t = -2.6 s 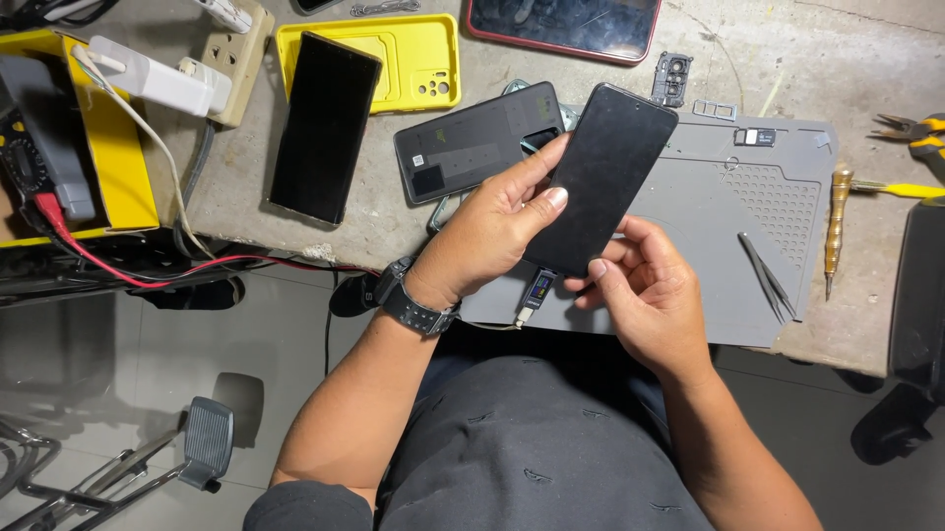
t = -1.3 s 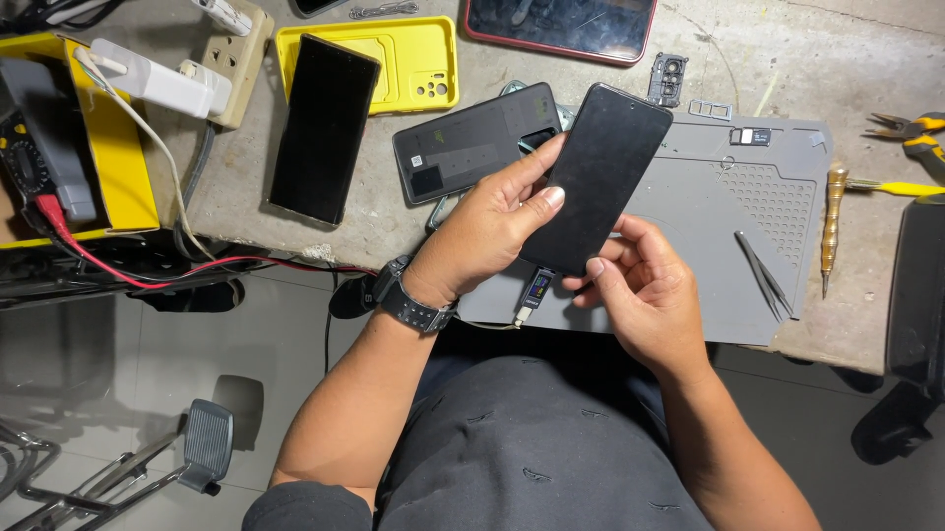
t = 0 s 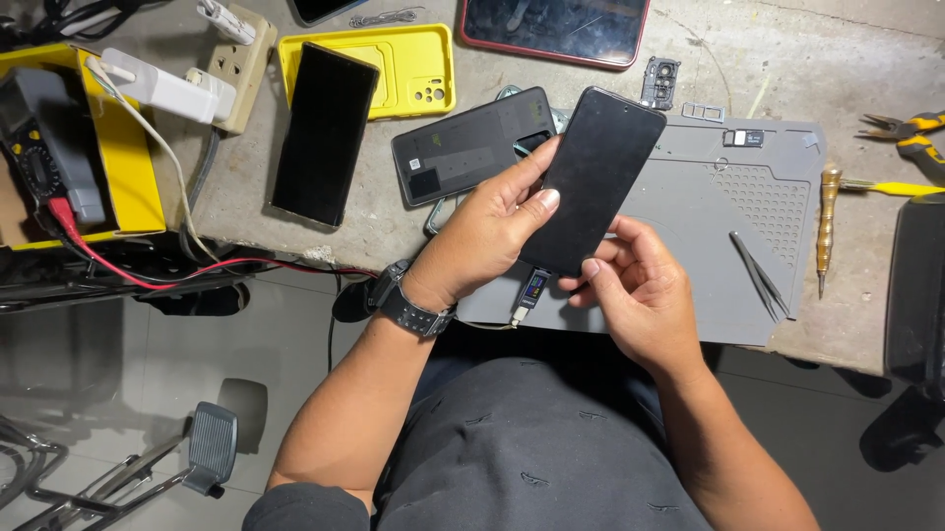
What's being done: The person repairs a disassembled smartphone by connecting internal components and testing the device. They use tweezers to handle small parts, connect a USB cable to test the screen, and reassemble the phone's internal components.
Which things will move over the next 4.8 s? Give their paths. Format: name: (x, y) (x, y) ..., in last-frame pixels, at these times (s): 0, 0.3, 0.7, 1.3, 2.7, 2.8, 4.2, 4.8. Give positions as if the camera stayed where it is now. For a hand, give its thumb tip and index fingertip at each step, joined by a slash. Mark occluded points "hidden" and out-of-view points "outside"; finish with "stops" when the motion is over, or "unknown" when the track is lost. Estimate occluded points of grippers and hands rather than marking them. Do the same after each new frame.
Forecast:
black smartphone with back cover removed: (592, 183) (599, 184) (637, 221) (657, 245) stops
USB tester on charging cable: (532, 291) (532, 293) (546, 314) (549, 302) stops
left hand: (549, 193)/(559, 139) (565, 199)/(577, 136) (593, 242)/(627, 165) (600, 229)/(635, 216) (601, 227)/(639, 207) stops
right hand: (591, 265)/(595, 223) (593, 268)/(597, 227) (613, 301)/(633, 250) (612, 306)/(642, 274) stops

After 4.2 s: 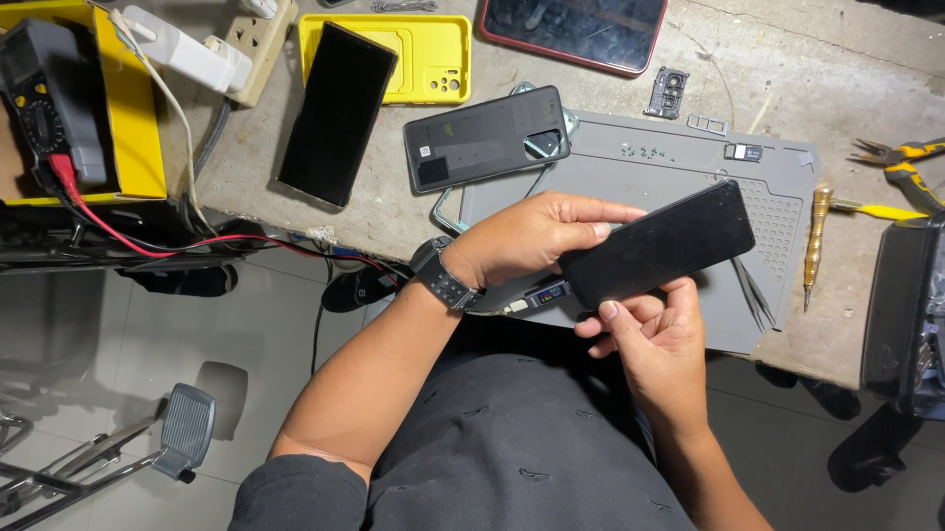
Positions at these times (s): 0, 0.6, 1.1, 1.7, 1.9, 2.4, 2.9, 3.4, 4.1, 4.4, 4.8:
black smartphone with back cover removed: (657, 246) (657, 245) (657, 240) (657, 232) (655, 227) (653, 225) (654, 220) (654, 214) (648, 209) stops
left hand: (604, 228)/(639, 208) (604, 229)/(638, 210) (602, 222)/(638, 200) (590, 217)/(625, 197) (585, 216)/(624, 197) (583, 216)/(622, 195) (582, 208)/(619, 185) (584, 211)/(620, 186) (574, 209)/(606, 184) stops
right hand: (612, 302)/(644, 275) (611, 302)/(644, 276) (612, 303)/(644, 271) (612, 303)/(644, 264) (609, 299)/(642, 257) (610, 295)/(642, 251) (610, 291)/(640, 247) (611, 289)/(643, 240) (610, 285)/(638, 235) stops

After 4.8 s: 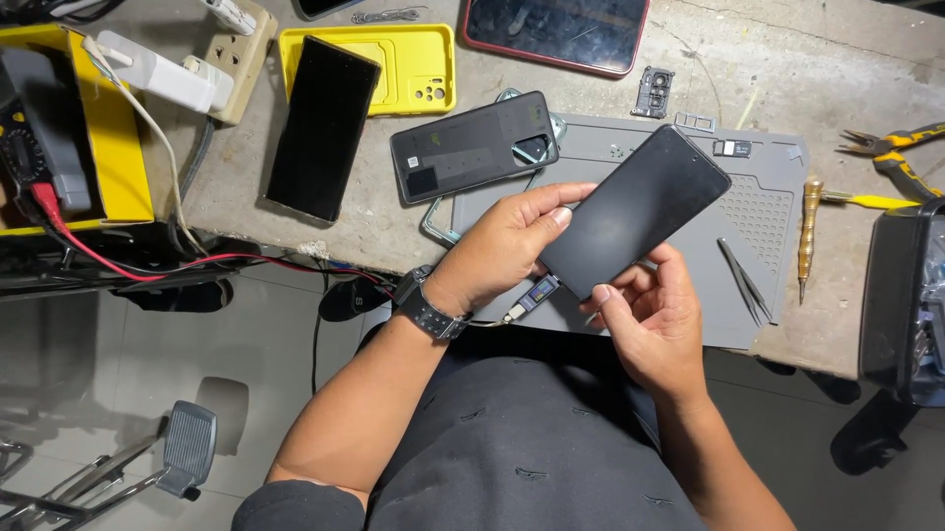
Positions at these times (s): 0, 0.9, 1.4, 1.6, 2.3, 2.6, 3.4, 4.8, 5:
black smartphone with back cover removed: (635, 212) (633, 211) (632, 212) (632, 212) (632, 212) (621, 216) (613, 225) (622, 215) (620, 214)
left hand: (564, 215)/(592, 190) (560, 215)/(588, 191) (559, 215)/(587, 190) (559, 215)/(586, 189) (557, 215)/(584, 191) (560, 214)/(586, 191) (577, 242)/(588, 202) (635, 291)/(616, 154) (632, 288)/(613, 153)
right hand: (603, 287)/(627, 240) (603, 288)/(626, 239) (601, 288)/(625, 239) (602, 287)/(627, 239) (602, 287)/(626, 238) (598, 287)/(622, 238) (608, 285)/(613, 241) (648, 223)/(643, 230) (645, 221)/(641, 226)

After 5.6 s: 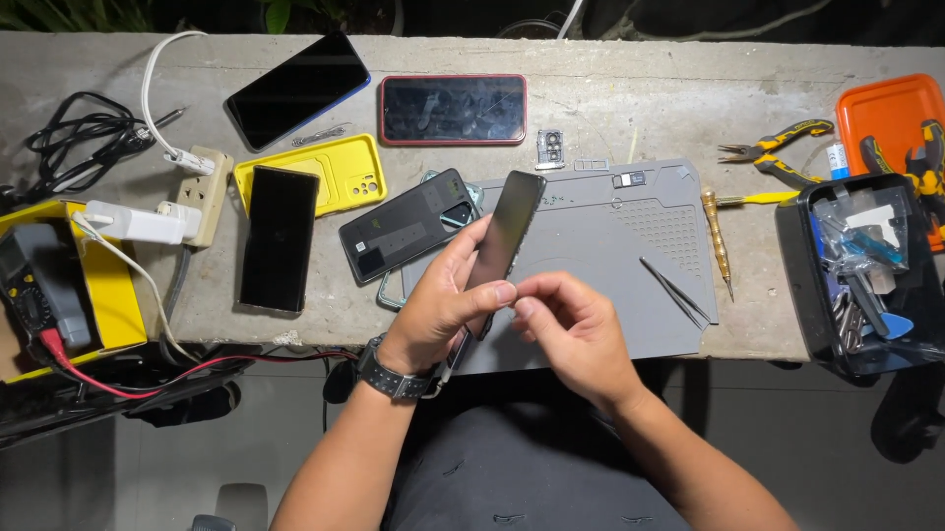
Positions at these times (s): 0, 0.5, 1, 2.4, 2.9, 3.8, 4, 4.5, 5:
black smartphone with back cover removed: (502, 251) (484, 253) (481, 255) (465, 285) (489, 303) (520, 267) (524, 264) (525, 268) (461, 290)
USB tester on charging cable: (455, 351) (448, 356) (447, 359) (421, 389) (438, 399) hidden hidden (474, 355) (430, 384)
metal tweezers: (675, 292) (675, 292) (675, 292) (577, 287) (596, 264) (595, 290) (599, 289) (605, 282) (543, 289)
left hand: (518, 287)/(501, 209) (480, 269)/(510, 225) (474, 271)/(501, 233) (435, 283)/(507, 267) (482, 309)/(519, 273) (546, 327)/(486, 231) (558, 312)/(508, 226) (544, 265)/(528, 228) (493, 285)/(461, 259)
right hand: (523, 300)/(514, 290) (470, 327)/(475, 307) (475, 326)/(473, 320) (588, 283)/(596, 246) (554, 253)/(554, 235) (561, 271)/(558, 272) (562, 272)/(560, 271) (554, 266)/(553, 269) (501, 284)/(490, 282)

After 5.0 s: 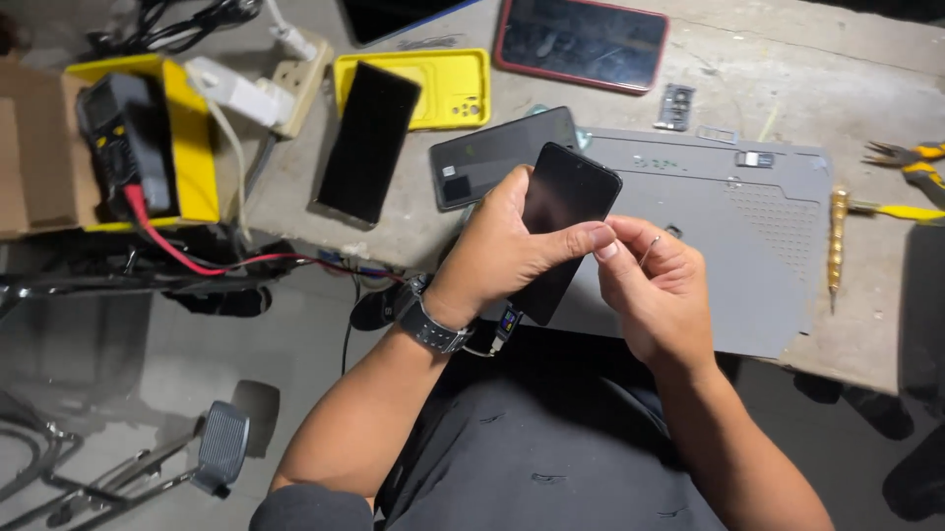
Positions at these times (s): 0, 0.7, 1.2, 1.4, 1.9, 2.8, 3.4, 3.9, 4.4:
black smartphone with back cover removed: (560, 233) (503, 234) (505, 235) (507, 234) (506, 235) (463, 259) (444, 265) stops
USB tester on charging cable: (508, 322) (454, 331) (453, 329) (453, 327) (452, 327) (423, 356) (412, 370) stops
metal tweezers: (648, 251) (616, 254) (616, 243) (618, 243) (624, 239) (565, 249) (482, 234) stops
left hand: (606, 233)/(566, 201) (544, 233)/(513, 205) (545, 233)/(507, 216) (546, 233)/(516, 207) (544, 233)/(511, 211) (475, 237)/(488, 229) (424, 236)/(469, 233) (426, 240)/(470, 239) (429, 246)/(464, 246)
right hand: (603, 237)/(590, 232) (670, 231)/(615, 211) (658, 223)/(614, 234) (619, 247)/(615, 236) (626, 244)/(639, 224) (573, 269)/(571, 237) (499, 246)/(480, 249) (499, 258)/(475, 249) (499, 259)/(474, 243)

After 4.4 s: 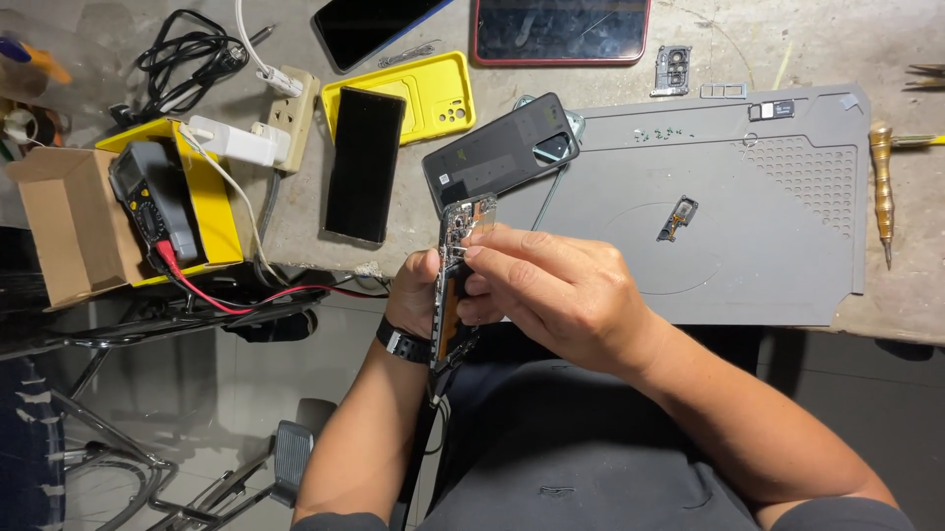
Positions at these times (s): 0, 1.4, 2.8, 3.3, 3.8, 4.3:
metal tweezers: (464, 251) (471, 251) (543, 269) stops
left hand: (437, 261)/(474, 255) (438, 267)/(484, 257) (448, 244)/(505, 254) (450, 242)/(495, 263) stops
right hand: (494, 271)/(467, 259) (499, 267)/(477, 258) (504, 268)/(525, 257) stops

